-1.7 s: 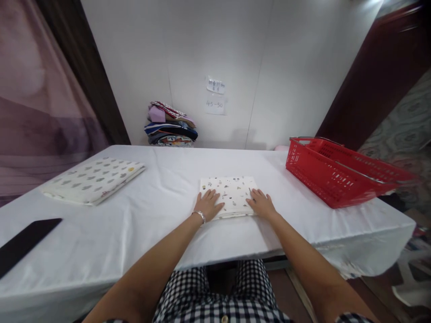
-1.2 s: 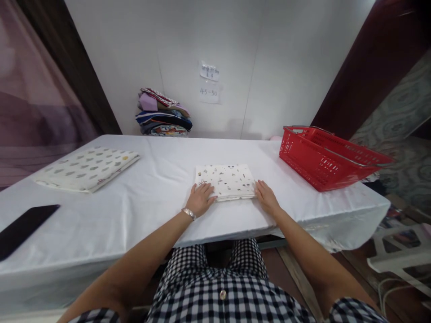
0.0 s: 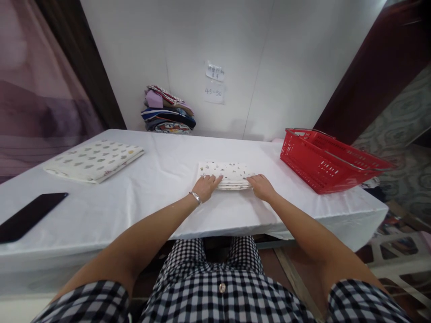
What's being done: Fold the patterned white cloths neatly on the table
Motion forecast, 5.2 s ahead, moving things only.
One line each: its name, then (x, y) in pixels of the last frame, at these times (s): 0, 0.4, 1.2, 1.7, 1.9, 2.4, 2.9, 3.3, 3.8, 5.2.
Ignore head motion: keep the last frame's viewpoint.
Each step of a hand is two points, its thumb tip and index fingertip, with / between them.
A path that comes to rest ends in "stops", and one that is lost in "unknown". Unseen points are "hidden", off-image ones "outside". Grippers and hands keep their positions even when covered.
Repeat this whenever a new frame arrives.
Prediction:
white cloth with small plant print: (226, 176) (227, 161) (214, 178) (214, 178) (214, 178) (214, 178) (214, 177) (212, 175) (212, 175) (214, 180)
left hand: (208, 187)/(222, 177) (201, 158)/(218, 146) (196, 161)/(198, 160) (197, 164)/(197, 164) (198, 162)/(197, 163) (196, 162)/(196, 163) (198, 162)/(199, 160) (210, 173)/(207, 165) unknown
right hand: (255, 186)/(246, 180) (260, 161)/(249, 151) (232, 160)/(231, 158) (232, 165)/(231, 163) (231, 164)/(231, 162) (231, 163)/(231, 163) (231, 163)/(231, 164) (212, 173)/(212, 164) (221, 168)/(225, 162) (234, 161)/(235, 164)

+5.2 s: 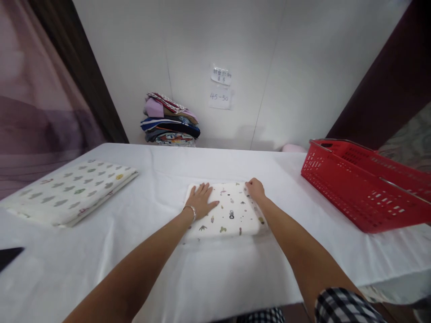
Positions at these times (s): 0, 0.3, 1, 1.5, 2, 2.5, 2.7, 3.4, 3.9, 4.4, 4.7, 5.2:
left hand: (218, 202)/(213, 188) (218, 201)/(213, 188) (218, 201)/(213, 188) (218, 201)/(213, 188) (193, 188)/(188, 188) (196, 189)/(191, 184) (197, 189)/(195, 184) (195, 186)/(195, 185) (191, 190)/(196, 186) (191, 189)/(196, 187) (190, 189)/(196, 188) (189, 186)/(192, 184)
right hand: (247, 183)/(248, 186) (245, 183)/(246, 180) (234, 190)/(240, 180) (228, 199)/(234, 188) (228, 199)/(233, 187) unknown

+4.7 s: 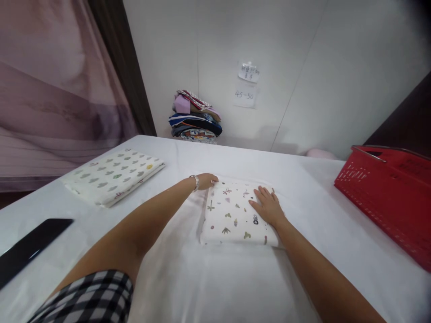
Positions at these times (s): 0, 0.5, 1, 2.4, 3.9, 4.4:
left hand: (212, 185)/(217, 184) (211, 183)/(214, 181) (209, 186)/(212, 185) (215, 179)/(213, 179) (230, 188)/(229, 181) (237, 200)/(233, 188)

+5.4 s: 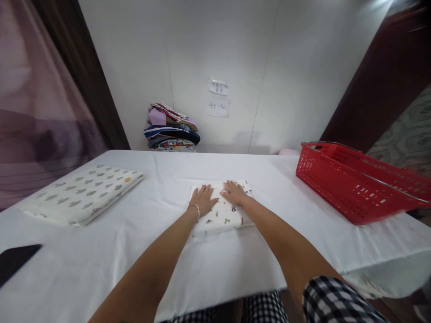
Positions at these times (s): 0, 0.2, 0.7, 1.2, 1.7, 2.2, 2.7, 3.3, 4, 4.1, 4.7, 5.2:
white cloth with small plant print: (223, 206) (223, 206) (224, 206) (229, 216) (231, 219) (231, 219) (231, 219) (231, 219) (232, 220) (232, 217) (233, 212) (231, 210)
left hand: (217, 198)/(213, 189) (217, 198)/(214, 189) (198, 190)/(190, 184) unknown
right hand: (223, 193)/(225, 184) (242, 196)/(245, 188) (260, 216)/(262, 206) (265, 200)/(264, 191) (223, 242)/(222, 227) (228, 252)/(223, 230) (231, 206)/(231, 197) (215, 194)/(220, 185) unknown

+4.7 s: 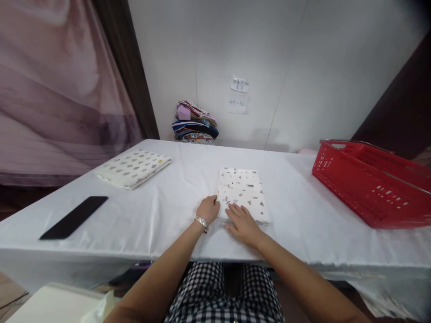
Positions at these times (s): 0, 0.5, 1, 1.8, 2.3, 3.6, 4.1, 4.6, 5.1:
left hand: (218, 202)/(219, 199) (224, 187)/(219, 189) (223, 184)/(218, 183) (225, 183)/(220, 187) stops
right hand: (226, 227)/(226, 210) (217, 229)/(215, 211) (218, 230)/(215, 211) (219, 229)/(215, 212) (223, 226)/(216, 212) (224, 170)/(222, 170) (224, 171)/(220, 169) stops

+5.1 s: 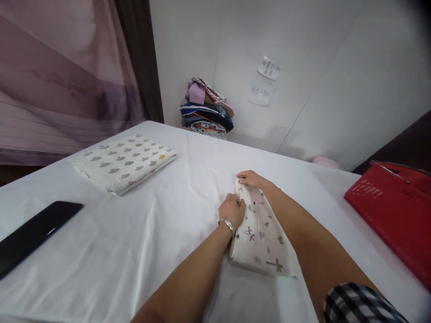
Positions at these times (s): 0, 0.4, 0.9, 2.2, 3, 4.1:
white cloth with small plant print: (263, 223) (263, 223) (263, 220) (278, 222) (282, 219) (283, 224)
left hand: (241, 200)/(239, 204) (240, 198)/(239, 204) (238, 198)/(238, 201) (250, 213)/(249, 213) (237, 205)/(248, 200) (258, 237)/(266, 232)
right hand: (240, 182)/(235, 177) (242, 184)/(241, 176) (237, 190)/(234, 183) (294, 229)/(288, 216) (289, 273)/(277, 253) (309, 266)/(299, 258)

